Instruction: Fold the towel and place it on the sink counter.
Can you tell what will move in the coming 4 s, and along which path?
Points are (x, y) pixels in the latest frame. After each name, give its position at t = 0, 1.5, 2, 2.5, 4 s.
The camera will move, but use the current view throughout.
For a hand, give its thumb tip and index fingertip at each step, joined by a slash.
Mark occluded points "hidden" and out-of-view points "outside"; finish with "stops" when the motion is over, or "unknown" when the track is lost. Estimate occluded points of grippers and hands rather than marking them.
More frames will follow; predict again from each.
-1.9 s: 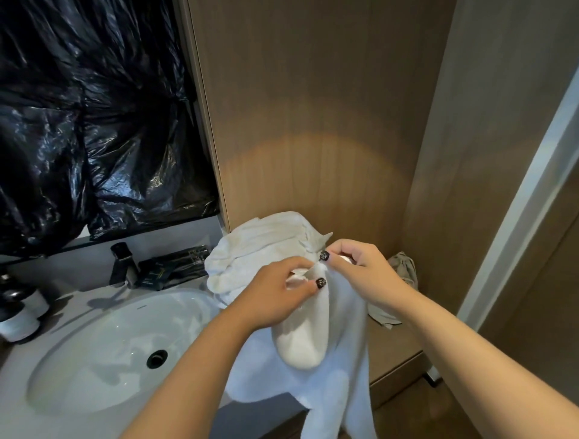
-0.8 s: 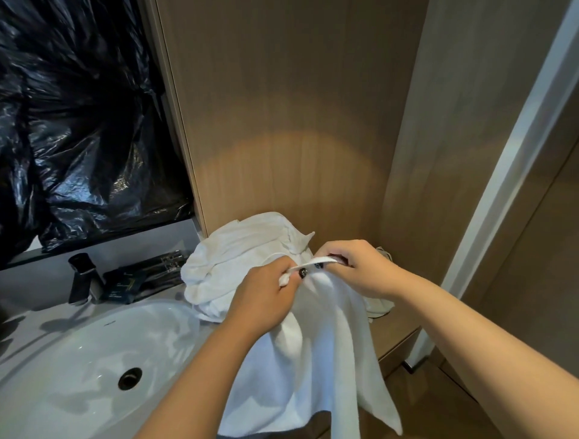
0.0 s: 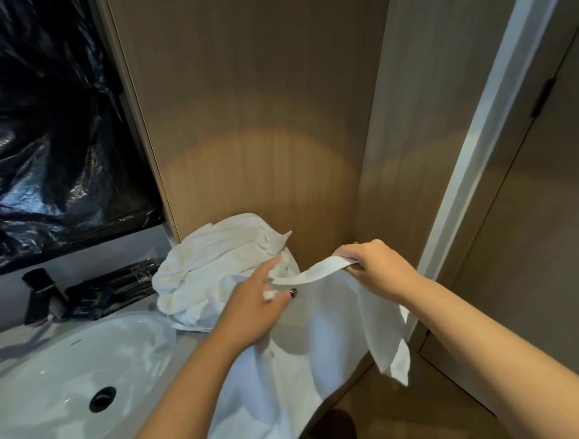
white hand towel: (312, 348) (292, 382) (291, 375) (299, 363) (308, 277)
left hand: (289, 291)/(286, 258) (287, 283)/(298, 274) (288, 286)/(295, 269) (283, 273)/(294, 261) (205, 191)/(214, 181)
right hand: (341, 264)/(330, 266) (305, 286)/(313, 296) (297, 280)/(296, 287) (304, 277)/(305, 278) (386, 208)/(396, 221)

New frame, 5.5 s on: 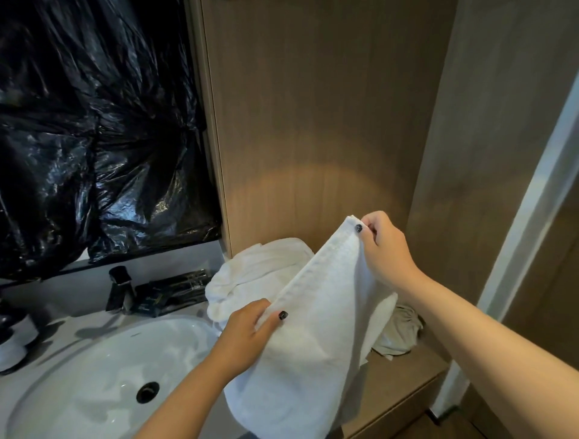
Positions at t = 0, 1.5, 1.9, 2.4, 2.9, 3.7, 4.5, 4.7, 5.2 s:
white hand towel: (312, 344) (278, 300) (277, 293) (275, 302) (273, 301) (278, 318) (283, 321) stops
left hand: (282, 311)/(274, 325) (216, 249)/(212, 257) (258, 263)/(259, 252) (255, 280)/(246, 265) (259, 287)/(252, 272) (265, 337)/(255, 314) (273, 390)/(262, 366) (264, 395)/(247, 370) (259, 414)/(231, 384)
right hand: (362, 222)/(361, 231) (332, 232)/(331, 234) (293, 257)/(291, 240) (284, 264)/(295, 248) (272, 289)/(269, 269) (283, 331)/(283, 304) (312, 370)/(311, 344) (326, 367)/(327, 342) (330, 381)/(338, 341)

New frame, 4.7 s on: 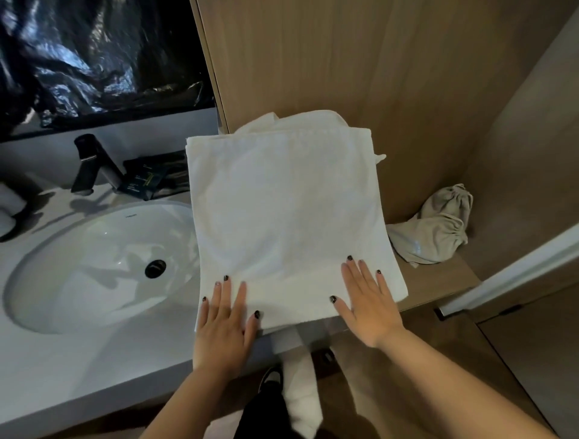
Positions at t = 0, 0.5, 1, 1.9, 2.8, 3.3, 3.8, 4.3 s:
white hand towel: (291, 228) (290, 229) (295, 238) (296, 209) (280, 203) (286, 199) (278, 286) (232, 335)
left hand: (254, 314)/(240, 280) (247, 330)/(220, 293) (221, 343)/(221, 331) (159, 185)/(168, 192) (194, 160)/(204, 165) (174, 170)/(187, 171) (127, 251)/(134, 250) (107, 293)/(117, 296)
right hand: (336, 295)/(344, 261) (338, 307)/(359, 261) (395, 303)/(377, 283) (428, 161)/(425, 163) (363, 150)/(355, 150) (396, 151)/(390, 147) (409, 204)/(415, 195) (339, 270)/(347, 271)

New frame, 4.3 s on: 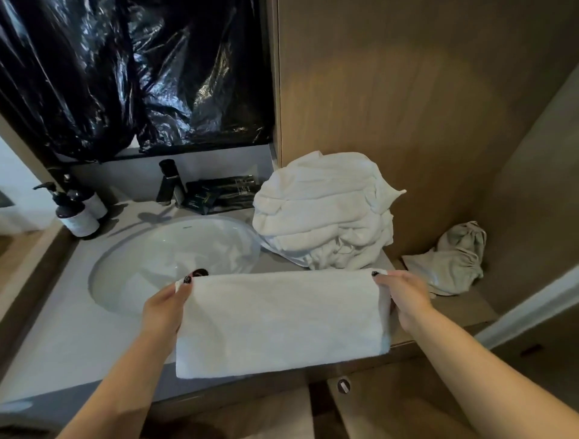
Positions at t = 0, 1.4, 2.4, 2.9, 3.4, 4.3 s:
white hand towel: (285, 321) (257, 318) (256, 319) (258, 320) (256, 315) (256, 297)
left hand: (191, 277)/(196, 282) (226, 305)/(221, 279) (212, 311)/(211, 289) (210, 376)/(235, 330) (180, 349)/(212, 331) (171, 285)/(174, 292)
right hand: (373, 276)/(380, 277) (277, 303)/(293, 275) (280, 301)/(293, 274) (265, 384)/(268, 327) (296, 370)/(282, 331) (347, 306)/(347, 307)

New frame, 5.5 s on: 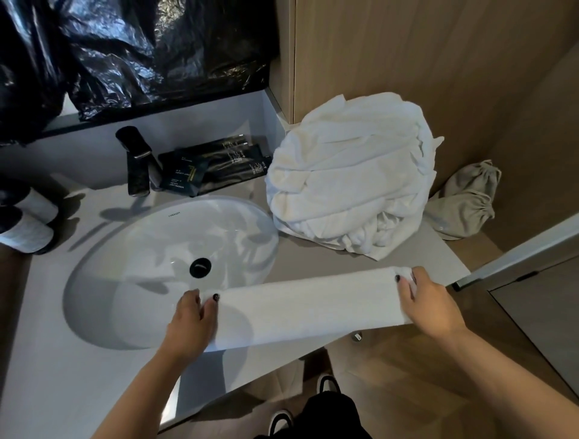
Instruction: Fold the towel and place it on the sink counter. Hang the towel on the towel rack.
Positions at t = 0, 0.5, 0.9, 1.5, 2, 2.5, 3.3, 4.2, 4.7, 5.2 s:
white hand towel: (306, 308) (309, 304) (308, 304) (310, 304) (309, 303) (312, 310) (418, 303) hidden hidden hidden
left hand: (213, 299)/(205, 306) (215, 295)/(203, 291) (273, 306)/(269, 276) (267, 298)/(245, 297) (258, 288)/(240, 297) (253, 311)/(232, 296) (390, 280)/(398, 271) unknown
right hand: (401, 278)/(408, 284) (330, 288)/(323, 263) (305, 297)/(302, 270) (360, 290)/(372, 256) (364, 282)/(389, 253) (359, 311)/(363, 330) (494, 268)/(479, 243) unknown

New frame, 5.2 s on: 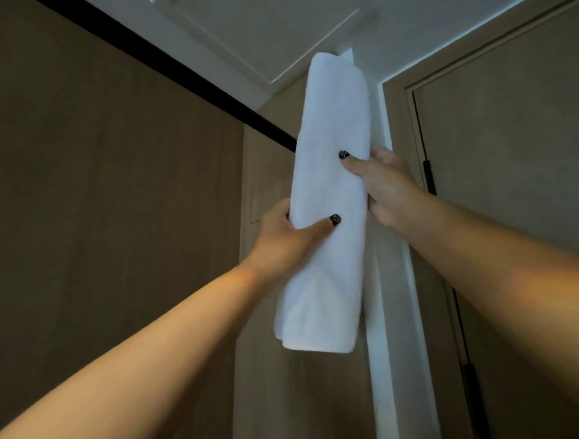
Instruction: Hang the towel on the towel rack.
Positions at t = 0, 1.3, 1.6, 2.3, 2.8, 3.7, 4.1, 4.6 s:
white hand towel: (327, 204) (298, 179) (301, 171) (295, 169) (298, 170) (299, 169) (302, 167) (310, 163)
left hand: (334, 220)/(318, 208) (275, 169)/(270, 162) (297, 170)/(269, 132) (290, 183)/(293, 177) (281, 189)/(282, 202) (305, 190)/(282, 192) (306, 188)/(288, 198) (297, 178)/(270, 195)

